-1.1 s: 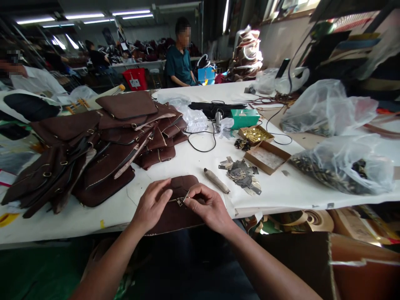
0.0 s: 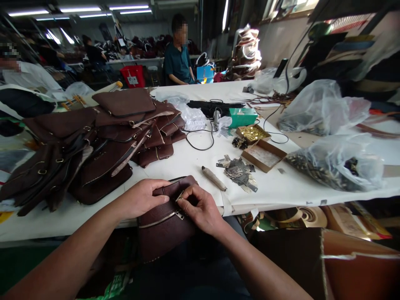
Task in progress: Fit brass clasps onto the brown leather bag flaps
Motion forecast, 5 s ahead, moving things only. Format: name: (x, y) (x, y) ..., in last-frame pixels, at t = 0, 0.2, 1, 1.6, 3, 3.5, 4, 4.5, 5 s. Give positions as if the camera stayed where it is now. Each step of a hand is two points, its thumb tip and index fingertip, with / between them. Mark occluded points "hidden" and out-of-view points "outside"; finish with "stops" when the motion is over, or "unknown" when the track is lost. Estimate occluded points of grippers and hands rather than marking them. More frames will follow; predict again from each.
brass clasp: (181, 197) (183, 204) (195, 225) (191, 229) (193, 235) hidden hidden hidden hidden
brown leather zippered bag piece: (166, 221) (168, 231) (181, 267) (174, 278) (193, 291) (179, 267) (174, 272) (178, 224) (178, 235)
left hand: (171, 198)/(179, 189) (174, 207)/(185, 193) (185, 232)/(199, 214) (182, 233)/(185, 232) (188, 233)/(190, 223) (182, 223)/(184, 210) (177, 224)/(182, 209) (165, 235)/(173, 222) (190, 290)/(197, 258)
right hand: (179, 200)/(183, 202) (182, 207)/(186, 211) (195, 230)/(201, 235) (190, 235)/(197, 237) (196, 225)/(196, 222) (183, 221)/(192, 231) (183, 221)/(190, 236) (173, 243)/(180, 233) (193, 235)/(192, 234)

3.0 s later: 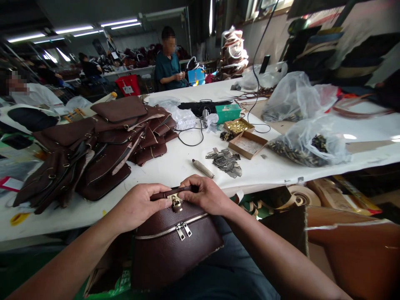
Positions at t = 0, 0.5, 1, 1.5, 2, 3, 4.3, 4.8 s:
brown leather zippered bag piece: (175, 238) (166, 226) (162, 228) (162, 192) (165, 206) (168, 196) (165, 196) (165, 197)
small metal backing plate: hidden hidden hidden hidden hidden hidden (207, 145) (187, 197)
left hand: (172, 201)/(176, 197) (168, 196)/(171, 189) (164, 196)/(169, 188) (154, 203)/(160, 195) (177, 246)/(182, 223) (187, 212)/(191, 201) (187, 213)/(188, 201) (186, 214)/(188, 200)
right hand: (178, 195)/(179, 194) (169, 195)/(177, 203) (169, 194)/(176, 206) (158, 205)/(166, 201) (179, 207)/(179, 208) (211, 188)/(213, 193) (206, 149)/(208, 151) (188, 199)/(187, 196)

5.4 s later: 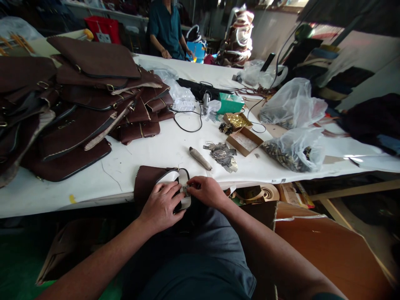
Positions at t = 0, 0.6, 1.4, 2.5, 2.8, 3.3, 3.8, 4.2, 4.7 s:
brown leather zippered bag piece: (159, 185) (159, 185) (157, 185) (164, 188) (204, 233) (210, 203) (195, 209) (193, 202) (192, 202)
gray-handled hand tool: (201, 158) (201, 157) (188, 176) (199, 204) (207, 198) (173, 173) (196, 178) (187, 174) (184, 174)
small metal backing plate: (185, 189) (184, 191) hidden (188, 197) (186, 196) (184, 195) (181, 193) (178, 191) (178, 191)
left hand: (183, 206)/(186, 194) (183, 207)/(186, 194) (181, 205)/(184, 192) (186, 215)/(189, 198) (185, 217)/(189, 209) (189, 203)/(184, 203) (184, 194)/(178, 196) (183, 191)/(184, 195) (185, 190)/(187, 197)
right hand: (190, 186)/(189, 182) (206, 140)/(197, 144) (178, 171)/(184, 181) (189, 207)/(193, 210) (213, 211)/(204, 211) (154, 174)/(166, 184) (180, 176)/(187, 179) (183, 155)/(188, 171) (186, 148)/(191, 164)

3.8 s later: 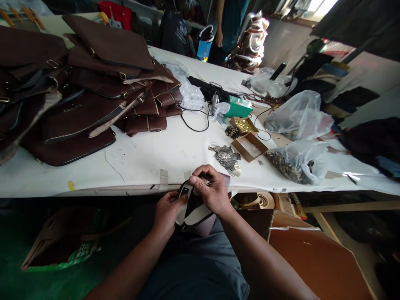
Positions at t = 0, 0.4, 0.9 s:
brown leather zippered bag piece: (199, 210) (195, 203) (195, 202)
gray-handled hand tool: (203, 179) (192, 172) (189, 171)
left hand: (187, 194)/(180, 195) (187, 190)/(186, 194) (188, 189)/(189, 197)
right hand: (190, 176)/(194, 179) (193, 154)/(195, 170) (197, 147)/(199, 164)

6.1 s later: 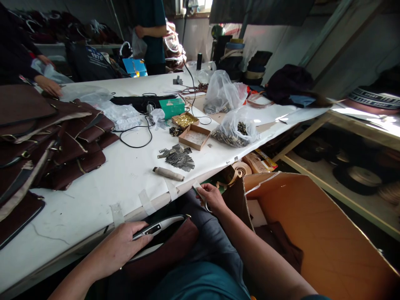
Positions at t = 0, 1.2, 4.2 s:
brown leather zippered bag piece: (164, 246) (147, 254) hidden
strip of tape: (199, 193) (144, 228) hidden
left hand: (155, 233)/(150, 242) (144, 239)/(147, 230) (156, 228)/(150, 229)
right hand: (196, 187)/(200, 190) (148, 227)/(153, 224) (165, 218)/(167, 226)

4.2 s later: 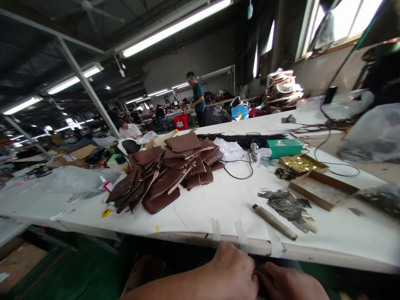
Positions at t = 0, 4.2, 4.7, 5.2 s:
brown leather zippered bag piece: hidden (219, 188) (223, 193) (210, 196)
left hand: (257, 277)/(245, 273) (195, 188)/(186, 182) (210, 198)/(199, 191) (198, 190)/(191, 189)

